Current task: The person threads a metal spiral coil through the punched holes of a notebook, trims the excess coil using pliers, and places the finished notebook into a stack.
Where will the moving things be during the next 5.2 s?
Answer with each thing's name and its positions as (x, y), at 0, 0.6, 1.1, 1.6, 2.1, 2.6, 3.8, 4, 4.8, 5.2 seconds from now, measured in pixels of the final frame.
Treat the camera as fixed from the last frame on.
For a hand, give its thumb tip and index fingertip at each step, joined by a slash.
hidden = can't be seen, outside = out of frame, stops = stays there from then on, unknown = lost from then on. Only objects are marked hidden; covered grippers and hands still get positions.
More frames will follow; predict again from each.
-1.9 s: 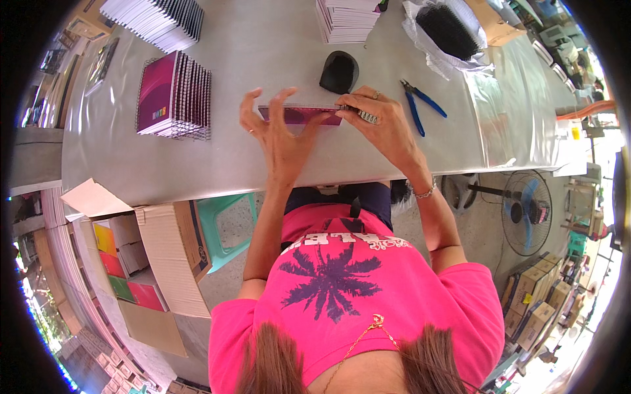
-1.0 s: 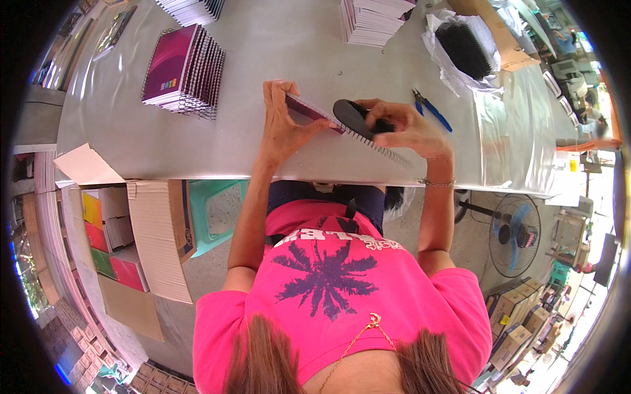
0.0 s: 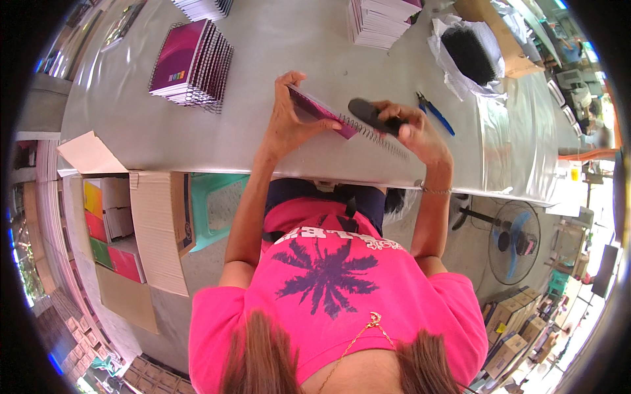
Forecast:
purple notebook: (321, 112) (319, 113) (316, 113) (319, 114) (321, 112) (335, 114) (344, 103) stops
metal spiral coil: (373, 135) (353, 138) (348, 134) (342, 125) (337, 119) (342, 106) (345, 95) stops
black rounded rubber tool: (371, 115) (356, 119) (346, 117) (332, 96) (331, 95) (371, 70) (385, 81) stops
blue-handled pliers: (430, 109) (430, 109) (430, 109) (430, 109) (430, 109) (430, 109) (348, 128) (345, 128) (322, 132) (323, 158)
left hand: (339, 128)/(300, 77) (338, 131)/(300, 76) (339, 132)/(303, 74) (337, 131)/(306, 75) (338, 131)/(308, 76) (339, 117)/(308, 80) (322, 105)/(316, 96) (322, 105)/(317, 97) (315, 115)/(322, 96) (314, 115)/(324, 97)
right hand: (376, 133)/(367, 121) (383, 146)/(368, 131) (373, 137)/(361, 124) (346, 130)/(343, 118) (340, 126)/(341, 112) (367, 90)/(379, 70) (340, 146)/(359, 118) (336, 148)/(355, 117) (323, 149)/(336, 120) (328, 147)/(321, 140)

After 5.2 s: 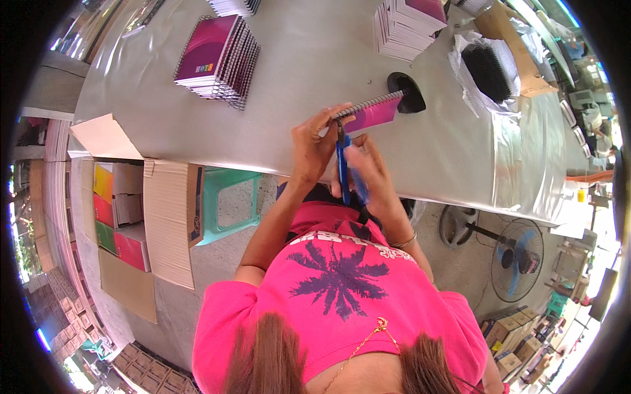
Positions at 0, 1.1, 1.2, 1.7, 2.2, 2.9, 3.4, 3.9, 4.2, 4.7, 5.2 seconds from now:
purple notebook: (369, 113) (201, 48) (206, 51) (217, 52) (215, 44) (206, 45) stops
metal spiral coil: (367, 103) (217, 40) (221, 45) (232, 50) (227, 44) stops
blue-handled pliers: (346, 163) (452, 135) (453, 135) (455, 132) (451, 141) stops
purple unbound notebook: (424, 9) (424, 9) (424, 9) (424, 9) (424, 9) outside outside outside outside outside outside
left hand: (335, 121)/(346, 104) outside/(245, 7) (233, 8)/(248, 11) (235, 20)/(227, 9) (223, 29)/(228, 15) (328, 20)/outside (349, 58)/(346, 21) (337, 101)/(337, 71) (325, 118)/(325, 92) stops
right hand: (349, 153)/(341, 145) (445, 136)/(459, 128) (444, 136)/(458, 128) (446, 126)/(456, 118) (449, 5)/(444, 9) (423, 4)/(422, 8) (425, 7)/(426, 9) (423, 7)/(425, 15) (421, 10)/(428, 19) (424, 10)/(427, 17) outside/(427, 11)

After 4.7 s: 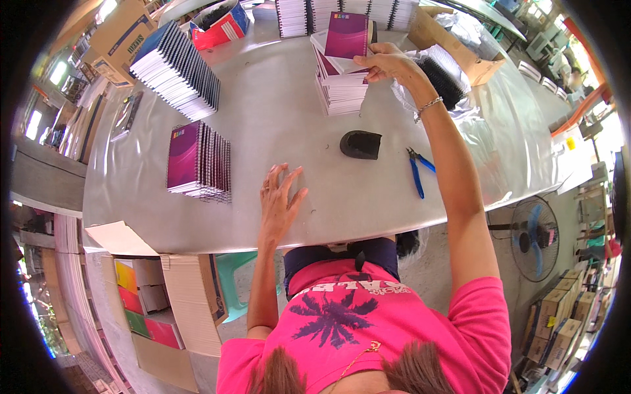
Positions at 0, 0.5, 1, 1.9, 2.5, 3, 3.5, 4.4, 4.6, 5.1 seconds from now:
purple unbound notebook: (346, 38) (345, 45) (349, 40) (359, 37) (342, 40) (336, 41) (335, 41) (335, 49) stops
right hand: (351, 59)/(359, 62) (352, 46)/(356, 57) (349, 51)/(356, 52) (354, 52)/(363, 45) (351, 51)/(356, 40) (346, 45)/(346, 35) (338, 36)/(344, 32) (336, 63)/(328, 45) (345, 68)/(331, 55) (349, 62)/(336, 49)

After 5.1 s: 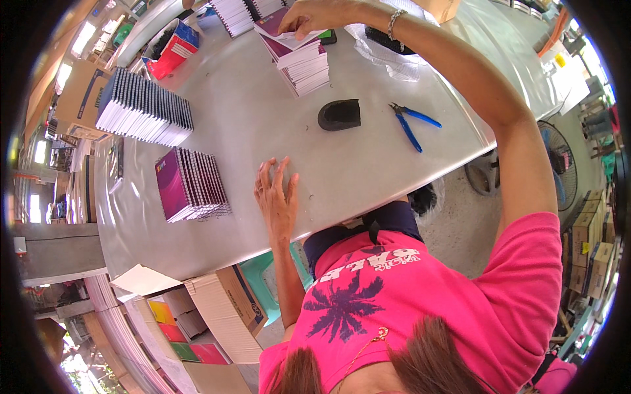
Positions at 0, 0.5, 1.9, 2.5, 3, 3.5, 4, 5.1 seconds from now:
purple unbound notebook: (282, 27) (279, 29) (283, 29) (282, 28) (284, 29) (280, 26) (282, 26) (294, 130)
right hand: (298, 38)/(282, 30) (298, 43)/(287, 35) (303, 35)/(285, 30) (305, 40)/(286, 31) (301, 34)/(295, 29) (298, 32)/(297, 27) (299, 32)/(296, 30) (353, 120)/(332, 123)

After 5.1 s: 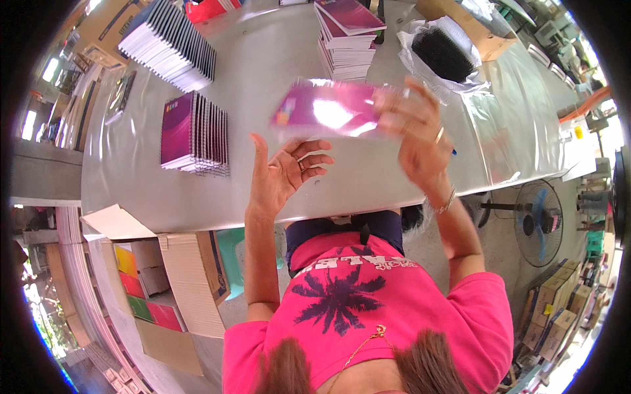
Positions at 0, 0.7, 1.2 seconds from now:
purple unbound notebook: (333, 109) (330, 159) (330, 158)
left hand: (277, 136)/(314, 129) (304, 167)/(301, 142) (321, 161)/(322, 146)
right hand: (391, 119)/(376, 115) (348, 164)/(344, 146) (352, 164)/(351, 150)

